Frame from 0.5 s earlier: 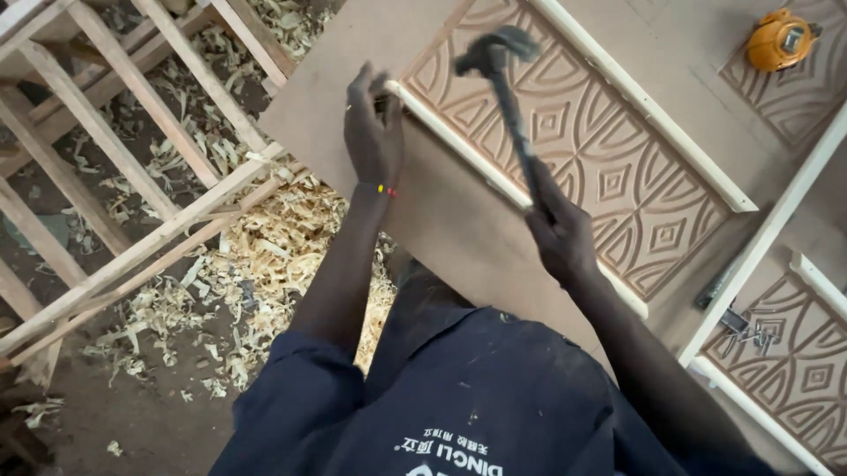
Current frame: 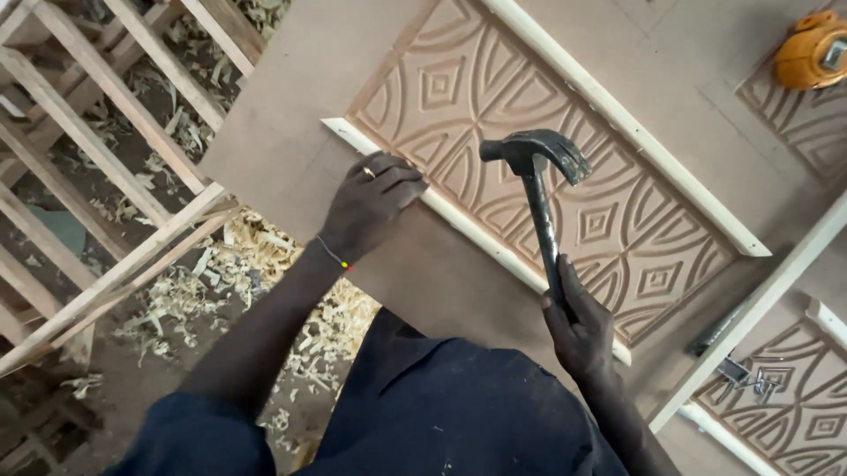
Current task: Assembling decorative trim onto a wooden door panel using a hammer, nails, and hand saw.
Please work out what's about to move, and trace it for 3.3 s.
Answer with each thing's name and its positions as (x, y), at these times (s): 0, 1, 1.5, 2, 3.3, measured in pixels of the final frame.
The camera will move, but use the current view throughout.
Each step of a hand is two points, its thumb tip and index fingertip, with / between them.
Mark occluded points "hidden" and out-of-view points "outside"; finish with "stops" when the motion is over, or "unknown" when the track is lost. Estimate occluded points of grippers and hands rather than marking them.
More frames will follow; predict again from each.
black claw hammer: (540, 212) (528, 204) (447, 163) (409, 149) (449, 122)
right hand: (546, 296)/(563, 256) (544, 289)/(556, 251) (503, 242)/(497, 203) (485, 198)/(465, 175) (512, 208)/(505, 160)

